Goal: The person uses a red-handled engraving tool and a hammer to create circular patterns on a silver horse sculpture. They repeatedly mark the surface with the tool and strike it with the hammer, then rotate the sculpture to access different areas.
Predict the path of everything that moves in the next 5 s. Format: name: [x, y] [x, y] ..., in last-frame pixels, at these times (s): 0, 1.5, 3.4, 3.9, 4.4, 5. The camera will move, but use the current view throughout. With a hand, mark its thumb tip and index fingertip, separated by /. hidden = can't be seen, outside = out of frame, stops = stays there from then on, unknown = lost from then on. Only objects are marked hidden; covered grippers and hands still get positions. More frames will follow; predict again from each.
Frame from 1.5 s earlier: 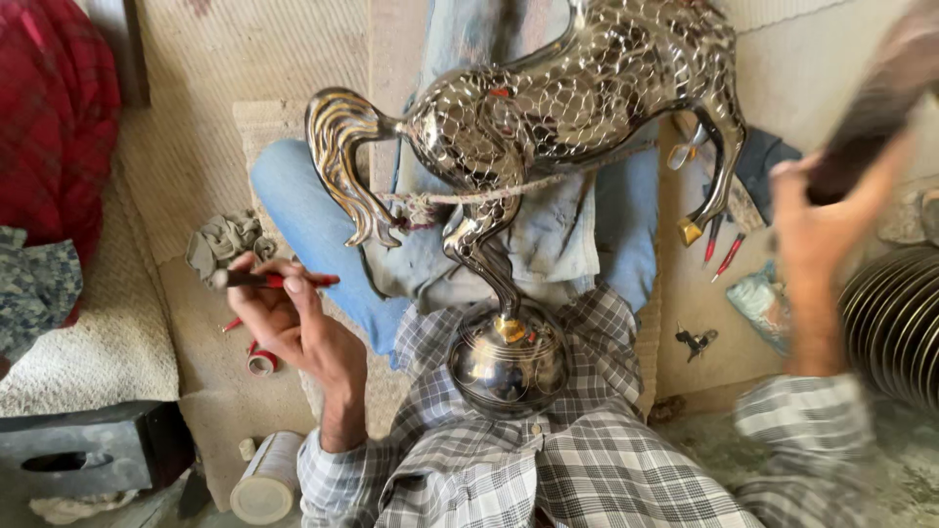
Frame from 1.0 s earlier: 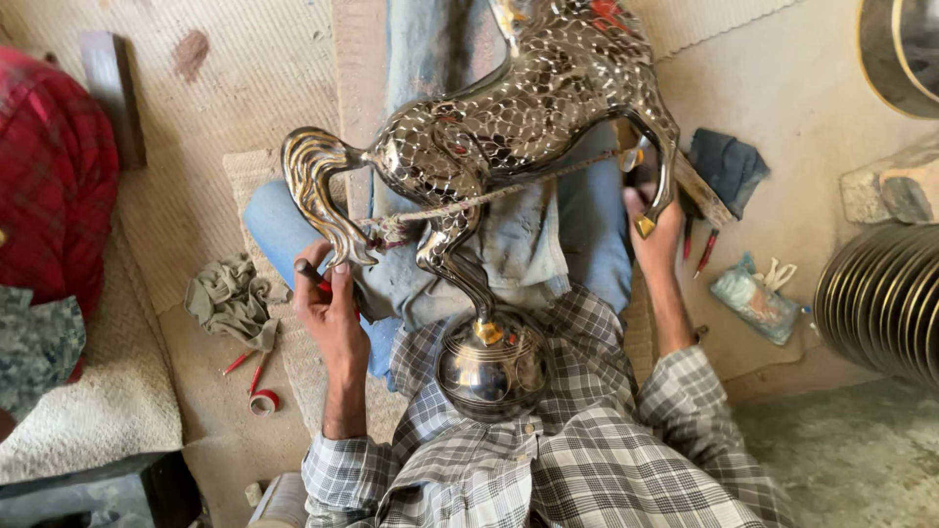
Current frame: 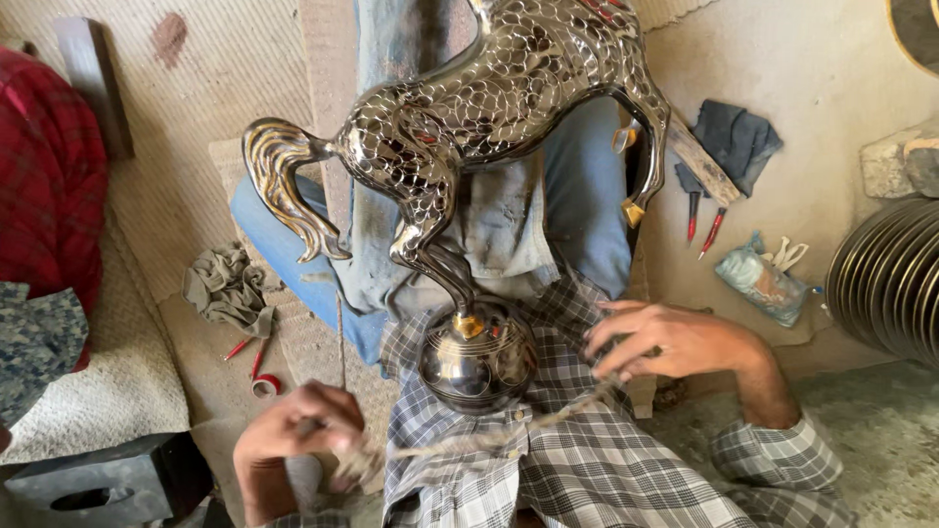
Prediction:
silver horse sculpture: [469, 110] outside [510, 151] [481, 97] [477, 108] [472, 119]
red-handled engraving tool: hidden hidden [316, 291] [500, 380] hidden hidden
thin knotted rope: [477, 437] [453, 368] [453, 368] hidden hidden hidden
left hand: [355, 439]/[363, 439] outside [313, 237]/[325, 231] [493, 327]/[507, 296] [331, 320]/[383, 284] [384, 107]/[340, 56]
right hand: [617, 376]/[596, 373] [705, 134]/[705, 104] outside/[715, 16] outside outside [459, 90]/outside

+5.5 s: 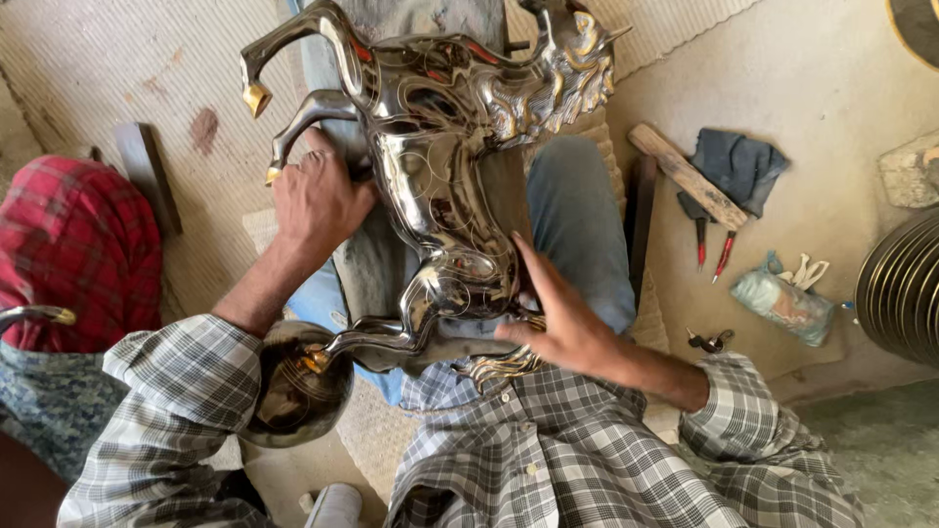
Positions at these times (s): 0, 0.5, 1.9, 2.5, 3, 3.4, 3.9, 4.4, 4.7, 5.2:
silver horse sculpture: [440, 191] [454, 200] [440, 174] [431, 168] [431, 170] [431, 169] [440, 177] stops
red-handled engraving tool: hidden hidden [500, 174] [497, 166] [497, 171] [503, 180] [523, 172] [521, 161] stops
left hand: [366, 173]/[323, 153] [377, 300]/[371, 287] [485, 329]/[433, 263] [481, 328]/[431, 259] [481, 331]/[432, 263] stops
right hand: [499, 314]/[520, 232] [506, 353]/[518, 279] [471, 170]/[480, 161] [456, 174]/[463, 159] [456, 180]/[468, 173] [460, 190]/[474, 182] [482, 192]/[492, 183] stops

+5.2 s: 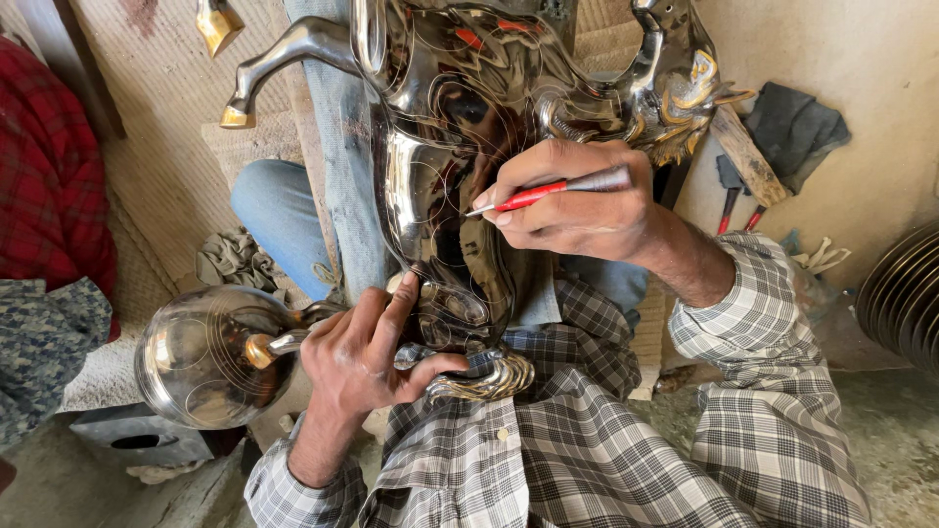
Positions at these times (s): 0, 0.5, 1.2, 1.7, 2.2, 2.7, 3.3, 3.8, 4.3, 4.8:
silver horse sculpture: [437, 176] [438, 174] [443, 177] [469, 214] [473, 237] [476, 255] [476, 255] [470, 229] [463, 213] [462, 213]
red-handled engraving tool: [549, 191] [545, 188] [552, 191] [565, 322] [574, 344] [569, 324] [555, 293] [550, 300] stops
left hand: [464, 362]/[408, 275] [465, 361]/[405, 273] [464, 361]/[406, 275] [438, 374]/[401, 277] [409, 332]/[392, 300] [442, 378]/[422, 379] outside [378, 317]/[350, 305] [390, 299]/[370, 298] [390, 299]/[370, 299]
right hand: [488, 219]/[512, 221] [486, 218]/[507, 217] [502, 229]/[523, 226] [524, 328]/[542, 336] [534, 339]/[549, 342] [523, 321]/[541, 327] [509, 286]/[534, 302] [501, 290]/[524, 304] stops

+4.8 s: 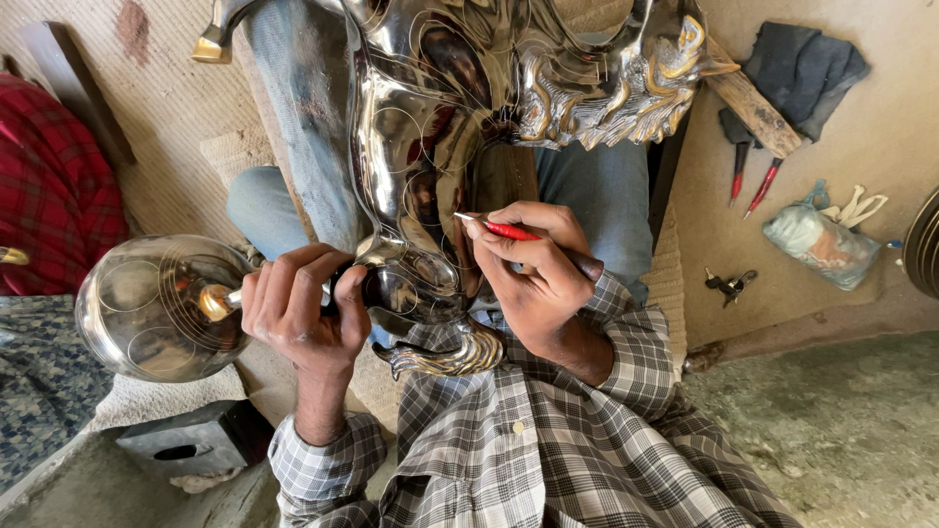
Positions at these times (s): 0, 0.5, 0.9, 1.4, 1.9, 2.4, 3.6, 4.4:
red-handled engraving tool: [522, 236] [521, 241] [520, 240] [517, 248] [541, 259] [530, 247] [529, 246] [547, 277]
right hand: [467, 227]/[493, 240] [464, 230]/[485, 238] [463, 230]/[489, 241] [458, 245]/[484, 252] [489, 273]/[510, 276] [476, 280]/[497, 275] [476, 281]/[498, 277] [488, 297]/[512, 299]

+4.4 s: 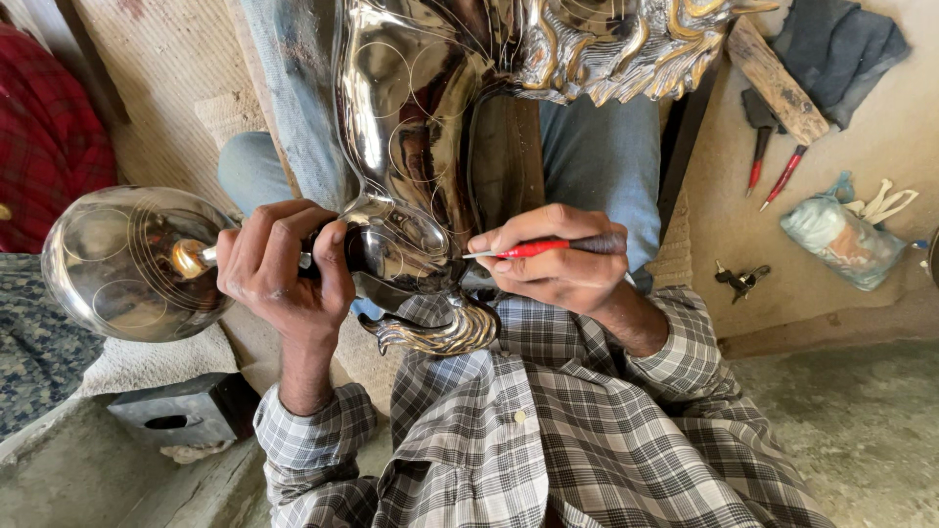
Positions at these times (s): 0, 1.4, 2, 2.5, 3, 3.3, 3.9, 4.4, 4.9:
red-handled engraving tool: [543, 248] [502, 307] [467, 252] [468, 262] [471, 269] [472, 278] [480, 286] [427, 317] [307, 165]
left hand: [337, 210]/[330, 223] [334, 212]/[322, 215] [335, 209]/[318, 211] [338, 211]/[321, 210] [337, 209]/[321, 211] [338, 211]/[320, 210] [337, 212]/[320, 212] [363, 294]/[351, 280] [351, 200]/[328, 161]
right hand: [479, 268]/[504, 270] [460, 302]/[464, 303] [414, 258]/[417, 258] [415, 268]/[425, 272] [416, 274]/[431, 277] [420, 290]/[426, 292] [438, 310]/[437, 305] [430, 336]/[401, 346] [637, 179]/[665, 158]

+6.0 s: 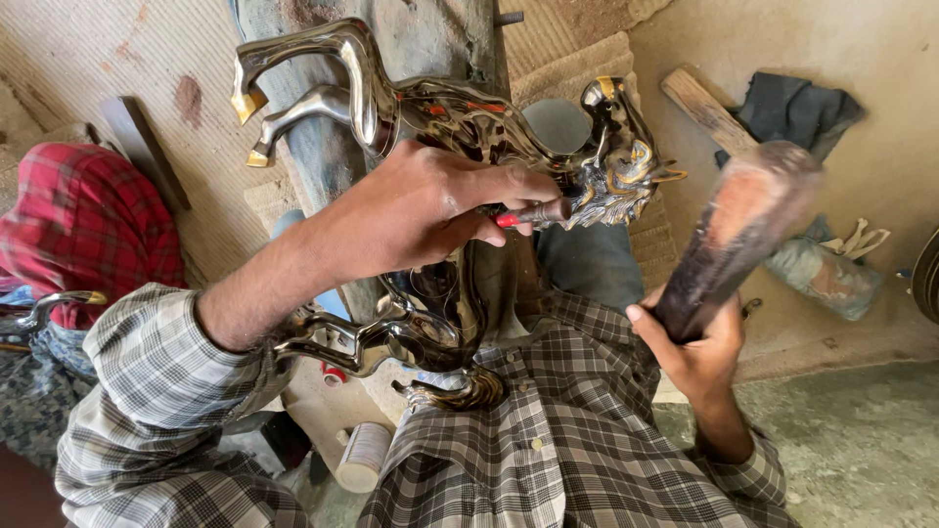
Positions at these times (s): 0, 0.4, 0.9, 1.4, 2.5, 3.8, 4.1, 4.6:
red-handled engraving tool: [516, 219] [521, 229] [469, 203] [439, 211] [519, 224] [416, 222] [426, 203] [438, 211]
dark wooden hammer bar: [729, 242] [807, 306] [623, 173] [575, 144] [698, 227] [523, 157] [555, 96] [554, 159]
left hand: [502, 229]/[557, 191] [500, 230]/[565, 215] [468, 206]/[475, 163] [456, 215]/[434, 182] [494, 240]/[552, 203] [427, 218]/[386, 200] [441, 212]/[410, 177] [453, 213]/[435, 173]
right hand: [637, 310]/[682, 272] [661, 315]/[786, 286] [682, 235]/[679, 180] [698, 212]/[662, 141] [648, 282]/[719, 220] [655, 165]/[552, 110] [683, 150]/[613, 69] [658, 181]/[602, 104]

